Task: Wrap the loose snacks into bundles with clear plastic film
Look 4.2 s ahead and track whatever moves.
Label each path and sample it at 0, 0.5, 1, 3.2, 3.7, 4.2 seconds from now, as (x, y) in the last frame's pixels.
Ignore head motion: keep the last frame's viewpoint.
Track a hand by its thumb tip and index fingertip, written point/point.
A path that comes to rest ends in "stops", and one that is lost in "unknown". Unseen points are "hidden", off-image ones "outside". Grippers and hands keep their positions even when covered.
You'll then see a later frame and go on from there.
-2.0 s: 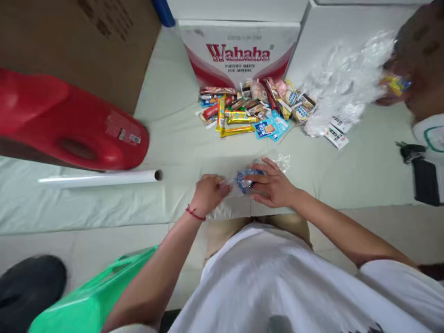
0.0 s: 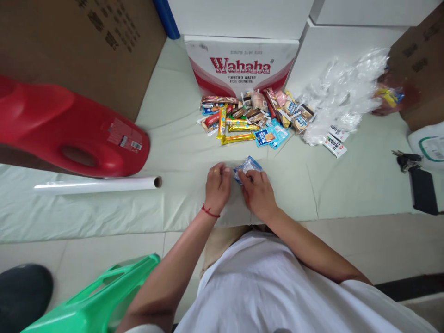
blue snack packets in clear film: (248, 171) (247, 169) (246, 176) (397, 76) stops
clear plastic film sheet: hidden hidden hidden hidden (347, 122) (333, 153)
left hand: (229, 171)/(228, 166) (250, 176)/(237, 167) (244, 168)/(242, 173) (210, 209)/(212, 211) (208, 211)/(213, 212) (258, 191)/(258, 197)
right hand: (243, 185)/(235, 172) (258, 198)/(250, 195) (251, 199)/(251, 176) (370, 145)/(366, 152) (351, 123)/(354, 118) (330, 156)/(331, 160)

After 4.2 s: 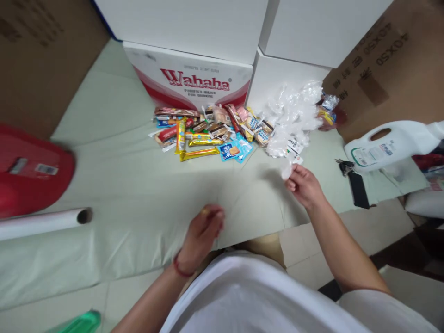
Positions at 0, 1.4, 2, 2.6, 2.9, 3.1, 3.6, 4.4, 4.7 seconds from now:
clear plastic film sheet: (290, 167) (248, 202) (252, 204) (247, 206) (246, 208) (249, 215) (252, 204) (254, 198) (256, 202)
left hand: (221, 212)/(223, 218) (244, 207)/(235, 213) (245, 216)/(241, 202) (227, 222)/(226, 223) (227, 221)/(227, 225) (227, 215)/(227, 220) (250, 215)/(242, 214) (255, 214)/(248, 218) (253, 220)/(245, 222)
right hand: (287, 171)/(289, 174) (258, 201)/(258, 204) (259, 195)/(261, 202) (267, 205)/(266, 203) (271, 195)/(257, 194) (255, 209)/(255, 211) (263, 197)/(263, 200) (265, 201)/(263, 192) (266, 195)/(261, 196)

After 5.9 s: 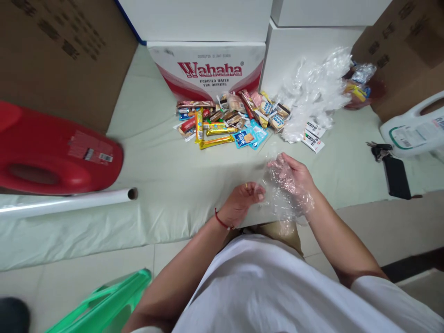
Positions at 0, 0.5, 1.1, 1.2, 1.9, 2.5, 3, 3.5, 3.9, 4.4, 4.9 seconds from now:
clear plastic film sheet: (284, 190) (256, 185) (275, 185) (275, 188) (250, 187) (250, 182) (268, 184) (267, 187) (266, 187) (265, 187) (265, 180)
left hand: (266, 197)/(262, 192) (228, 193)/(222, 194) (250, 157)/(246, 150) (261, 154)/(255, 145) (225, 158)/(226, 154) (242, 179)/(230, 160) (245, 181)/(230, 160) (246, 181)/(231, 160) (245, 182)/(230, 161) (244, 182)/(230, 161) (239, 181)/(228, 158)
right hand: (279, 153)/(280, 162) (253, 147)/(258, 156) (264, 151)/(264, 156) (265, 152)/(264, 156) (244, 149)/(246, 152) (253, 211)/(250, 206) (314, 186)/(313, 191) (276, 154)/(280, 154) (279, 148)/(281, 150) (266, 155)/(269, 154) (285, 144)/(290, 144)

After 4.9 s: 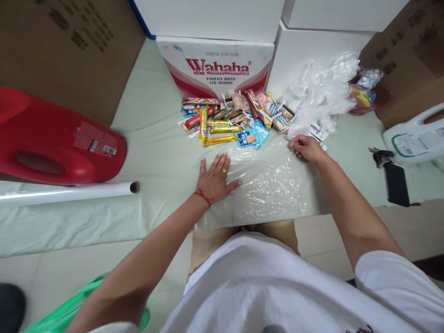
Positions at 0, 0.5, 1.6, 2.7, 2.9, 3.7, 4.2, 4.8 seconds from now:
clear plastic film sheet: (266, 180) (253, 185) stops
white and blue cracker packet: (282, 122) (282, 122) (282, 122) (280, 119) (278, 118) (254, 182) stops
left hand: (240, 180)/(230, 157) (238, 176)/(228, 155) (240, 178)/(240, 162) (222, 175)/(225, 161) stops
right hand: (287, 145)/(292, 145) (267, 188)/(266, 171) (299, 203)/(291, 199) (271, 109)/(283, 113) (263, 114)/(271, 110) (257, 190)/(252, 175) (255, 190)/(255, 177) (281, 127)/(280, 120)

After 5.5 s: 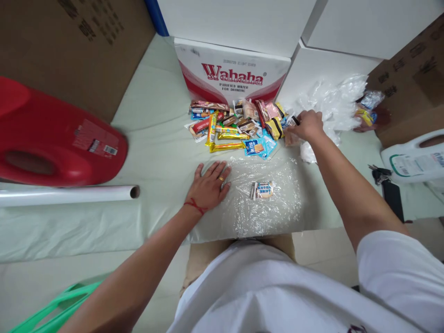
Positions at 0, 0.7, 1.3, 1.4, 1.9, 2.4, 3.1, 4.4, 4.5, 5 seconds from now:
clear plastic film sheet: (264, 194) (264, 194) (259, 194) (259, 194) (262, 182) (261, 181) (256, 181) (255, 189) (254, 189) (258, 190)
dark-striped cracker packet: (295, 120) (264, 191) (265, 190) (265, 190) (265, 190) (265, 190) hidden (261, 188) stops
left hand: (229, 183)/(232, 169) (228, 183)/(232, 168) (227, 237)/(235, 233) (226, 237)/(233, 234) (229, 190)/(227, 188) (239, 183)/(245, 176) (270, 197)/(275, 187) (231, 186)/(237, 184) (216, 175)/(219, 175) (240, 198)/(237, 190)
right hand: (286, 130)/(296, 123) (261, 201)/(261, 177) (297, 234)/(287, 227) (299, 232)/(290, 229) (302, 185)/(300, 187) (292, 180)/(293, 176) (262, 163)/(259, 153) (271, 197)/(256, 194) (270, 197)/(254, 194) (267, 201)/(251, 196)

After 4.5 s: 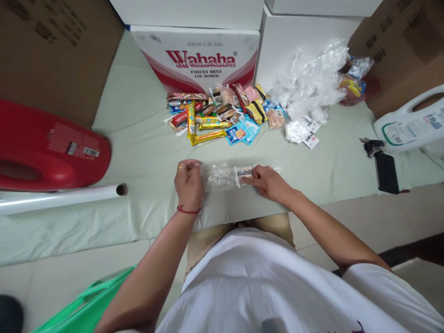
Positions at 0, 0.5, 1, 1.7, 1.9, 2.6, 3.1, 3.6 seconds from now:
clear plastic film sheet: (241, 176) (246, 177) (246, 176) (250, 178) (250, 178) (238, 175) stops
white and blue cracker packet: (246, 177) (244, 178) (240, 178) (243, 176) (242, 175) (238, 176) stops
dark-striped cracker packet: (246, 174) (244, 175) (240, 175) (243, 174) (242, 173) (238, 174) stops
left hand: (196, 164)/(201, 165) (225, 185)/(222, 178) (232, 179)/(226, 179) (252, 187)/(255, 178) (249, 187)/(256, 178) (227, 190)/(236, 190) (233, 169)/(231, 168) (229, 164)/(229, 168)
right hand: (256, 182)/(240, 180) (253, 186)/(237, 182) (249, 197)/(236, 190) (264, 179)/(265, 177) (268, 180)/(270, 181) (238, 166)/(235, 165) (224, 206)/(215, 199) (238, 184)/(229, 167)

